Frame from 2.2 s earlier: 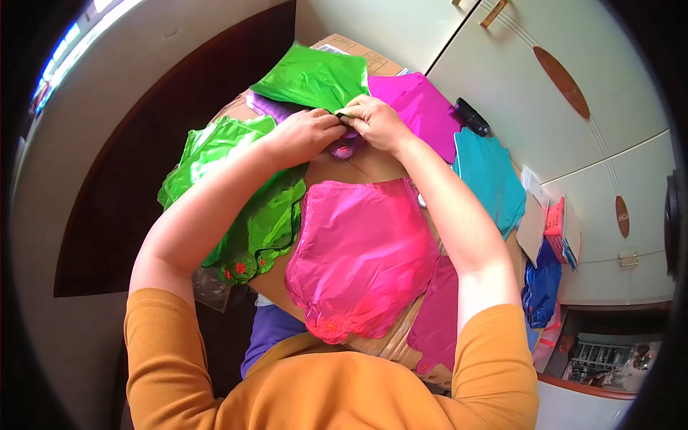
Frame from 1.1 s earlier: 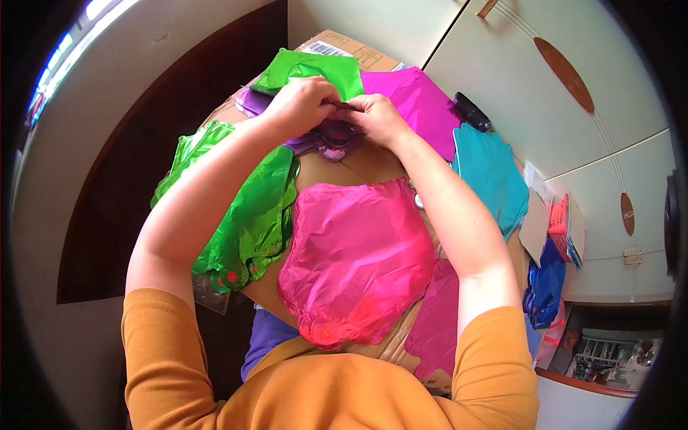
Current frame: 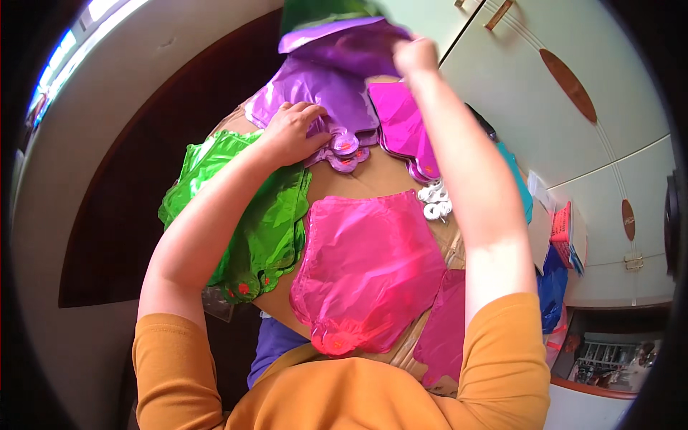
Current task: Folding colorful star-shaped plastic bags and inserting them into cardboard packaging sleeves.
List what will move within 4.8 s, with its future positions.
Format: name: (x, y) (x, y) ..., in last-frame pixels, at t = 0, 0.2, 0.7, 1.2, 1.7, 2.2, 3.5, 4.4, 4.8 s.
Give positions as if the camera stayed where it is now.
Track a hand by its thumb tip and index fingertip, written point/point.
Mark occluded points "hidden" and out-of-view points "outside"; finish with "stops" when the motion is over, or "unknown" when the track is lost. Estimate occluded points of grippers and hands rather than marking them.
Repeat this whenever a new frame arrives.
bunch of colorful star-shaped foil bags, green on top: (339, 30) (402, 28) (489, 52) (420, 106) (429, 107) (435, 106) (558, 121) (512, 184) (516, 186)
left hand: (327, 137)/(323, 113) (322, 139)/(319, 114) (351, 131)/(357, 118) (417, 165)/(423, 163) (423, 154)/(420, 150) (432, 162)/(443, 160) (418, 158)/(409, 127) (484, 219)/(484, 215) (491, 214)/(491, 208)
right hand: (391, 40)/(394, 34) (456, 18)/(472, 32) (515, 53)/(514, 43) (435, 142)/(437, 143) (434, 148)/(431, 147) (434, 139)/(435, 138) (593, 141)/(591, 135) (502, 221)/(500, 207) (500, 224)/(499, 205)

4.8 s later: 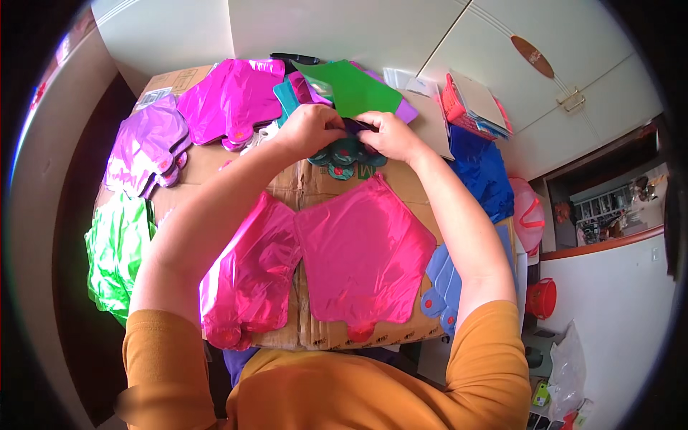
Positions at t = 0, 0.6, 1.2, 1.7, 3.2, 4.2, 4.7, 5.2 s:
bunch of colorful star-shaped foil bags, green on top: (349, 89) (343, 83) (424, 35) (541, 137) (496, 158) (538, 175) (585, 239) (487, 259)
left hand: (339, 132)/(338, 127) (338, 149)/(335, 122) (331, 150)/(324, 118) (332, 135)/(325, 116) (470, 190)/(476, 186) (460, 197)/(467, 183) (471, 231)/(487, 223) (449, 321)/(461, 318)
right hand: (357, 136)/(344, 118) (359, 106)/(361, 100) (472, 22)/(486, 32) (588, 129)/(589, 127) (480, 194)/(481, 185) (565, 181)/(565, 186) (591, 242)/(593, 236) (482, 305)/(485, 296)

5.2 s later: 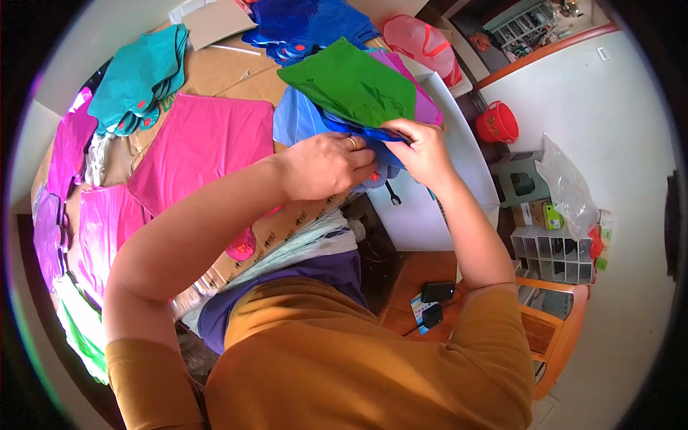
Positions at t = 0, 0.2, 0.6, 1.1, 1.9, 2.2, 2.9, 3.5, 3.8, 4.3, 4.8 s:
bunch of colorful star-shaped foil bags, green on top: (355, 86) (354, 87) (356, 88) (354, 85) (409, 59) (505, 74) (150, 21) (182, 180) (175, 190) (197, 244) (205, 236)
left hand: (352, 178)/(367, 167) (345, 182)/(365, 169) (360, 170)/(366, 166) (378, 139)/(381, 132) (362, 162)/(365, 133) (369, 157)/(374, 124) (286, 292)/(286, 273) (257, 287)/(262, 277) (254, 277)/(267, 266) (218, 290)/(268, 255) (257, 274)/(270, 267)
right hand: (386, 139)/(384, 127) (384, 136)/(383, 130) (386, 138)/(385, 131) (394, 144)/(388, 131) (456, 72)/(452, 66) (537, 79)/(538, 78) (215, 52)/(214, 30) (255, 197)/(230, 181) (240, 208)/(238, 199) (285, 284)/(257, 267) (288, 269)/(281, 250)

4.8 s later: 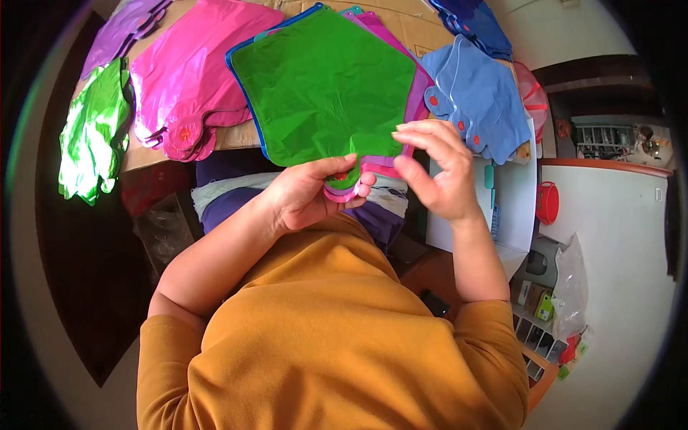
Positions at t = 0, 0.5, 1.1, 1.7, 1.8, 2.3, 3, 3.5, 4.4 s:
bunch of colorful star-shaped foil bags, green on top: (325, 90) (341, 117) (332, 104) (340, 103) (342, 104) (345, 100) (343, 101) (352, 99) (362, 101)
left hand: (350, 155)/(362, 159) (334, 200)/(347, 199) (336, 183)/(347, 190) (351, 185)/(362, 183) (354, 183)/(364, 184) (343, 179)/(356, 181) (375, 180)/(381, 187) (373, 170)/(380, 179) (380, 169)/(391, 174)
right hand: (398, 159)/(403, 139) (435, 123)/(414, 115) (419, 73)/(416, 68) (396, 56)/(389, 48) (385, 56)/(378, 52) (388, 64)/(379, 61) (305, 17)/(358, 14) (358, 22)/(364, 28) (376, 22)/(379, 27)

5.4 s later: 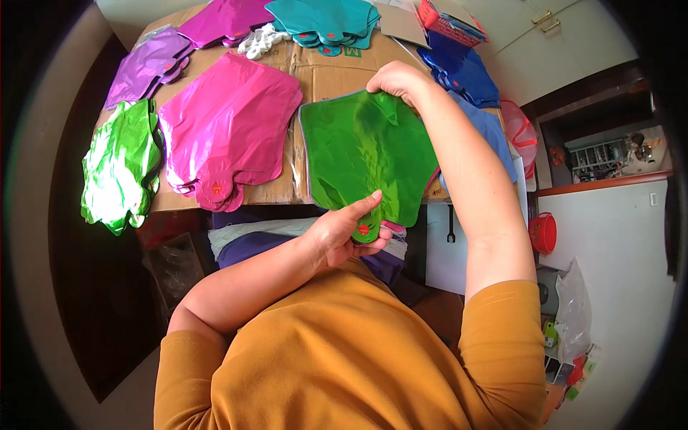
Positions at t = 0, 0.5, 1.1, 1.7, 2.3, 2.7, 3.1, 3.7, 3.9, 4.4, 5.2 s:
left hand: (379, 195)/(383, 207) (370, 213)/(389, 219) (368, 215)/(377, 219) (363, 216)/(371, 217) (366, 220)/(375, 224) (369, 219)/(376, 222) (368, 215)/(375, 222) (362, 213)/(373, 217) (367, 211)/(376, 215) (372, 209)/(373, 215) (374, 211)/(374, 218)
right hand: (367, 88)/(371, 90) (367, 87)/(370, 88) (351, 85)/(350, 85) (373, 85)/(376, 89) (362, 77)/(366, 85) (367, 85)/(368, 88) (365, 89)/(358, 85) (371, 93)/(357, 88) (370, 92)/(351, 89) (363, 90)/(350, 85) (358, 75)/(363, 82)

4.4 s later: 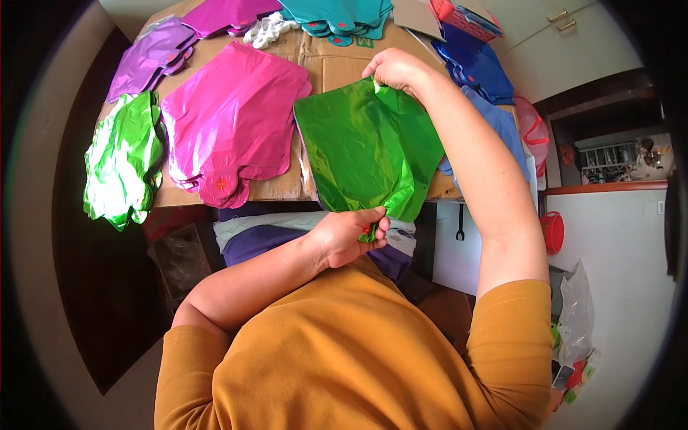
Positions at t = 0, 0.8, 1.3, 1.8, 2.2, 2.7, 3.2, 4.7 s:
right hand: (376, 82)/(363, 77) (371, 67)/(375, 74) (390, 74)/(382, 70) (383, 72)/(376, 67) (380, 78)/(374, 72) (370, 68)/(378, 71) (378, 73)/(376, 73) (388, 78)/(377, 70)

